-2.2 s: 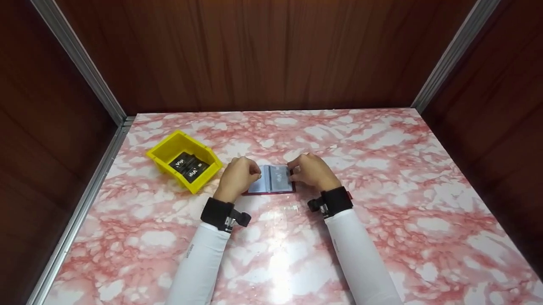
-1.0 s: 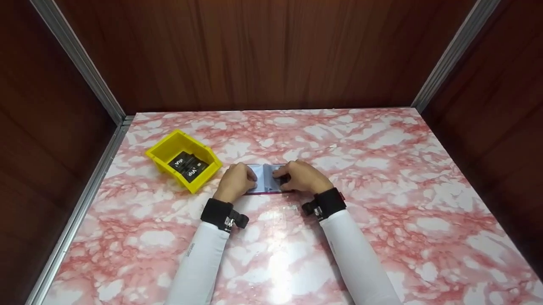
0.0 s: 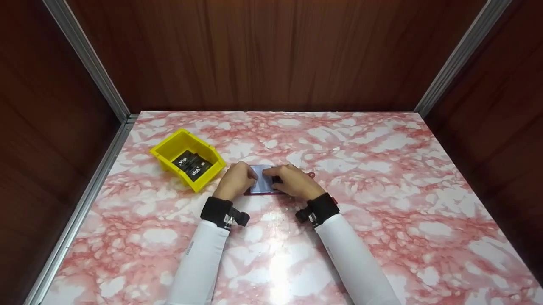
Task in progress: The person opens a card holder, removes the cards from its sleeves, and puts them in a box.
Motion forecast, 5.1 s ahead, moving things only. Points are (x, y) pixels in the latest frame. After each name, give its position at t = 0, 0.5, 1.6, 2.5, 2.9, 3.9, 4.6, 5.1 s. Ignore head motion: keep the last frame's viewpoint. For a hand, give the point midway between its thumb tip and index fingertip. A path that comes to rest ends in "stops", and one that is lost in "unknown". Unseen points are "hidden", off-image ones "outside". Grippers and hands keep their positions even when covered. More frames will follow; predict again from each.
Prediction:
left hand: (260, 178) (255, 171) (253, 173) (250, 170) (250, 169) (249, 170) (253, 172) (264, 175)
right hand: (271, 178) (268, 170) (274, 169) (264, 172) (259, 178) (257, 183) (263, 186) (292, 173)

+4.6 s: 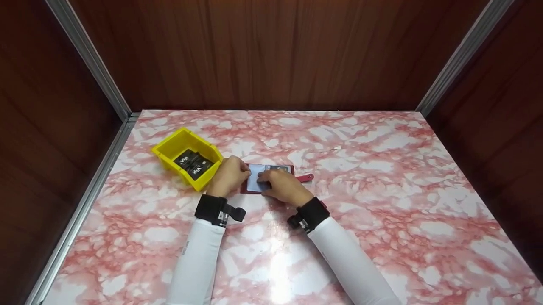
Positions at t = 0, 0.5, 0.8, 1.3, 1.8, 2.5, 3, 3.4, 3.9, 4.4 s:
black VIP card: (282, 172) (282, 172) (282, 172) (278, 178) (275, 178) (269, 178) (270, 178) (271, 177) (270, 177) (265, 175)
left hand: (254, 171) (265, 174) (272, 175) (270, 175) (271, 175) (266, 176) (266, 175) (272, 173) (270, 173) (266, 169)
right hand: (264, 185) (293, 172) (292, 177) (288, 175) (287, 174) (287, 176) stops

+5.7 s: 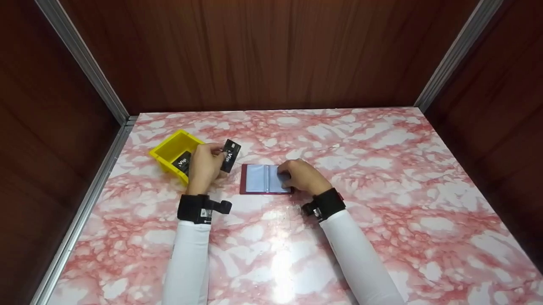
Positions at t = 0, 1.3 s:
black VIP card: (229, 156) (209, 160)
left hand: (229, 146) (203, 156)

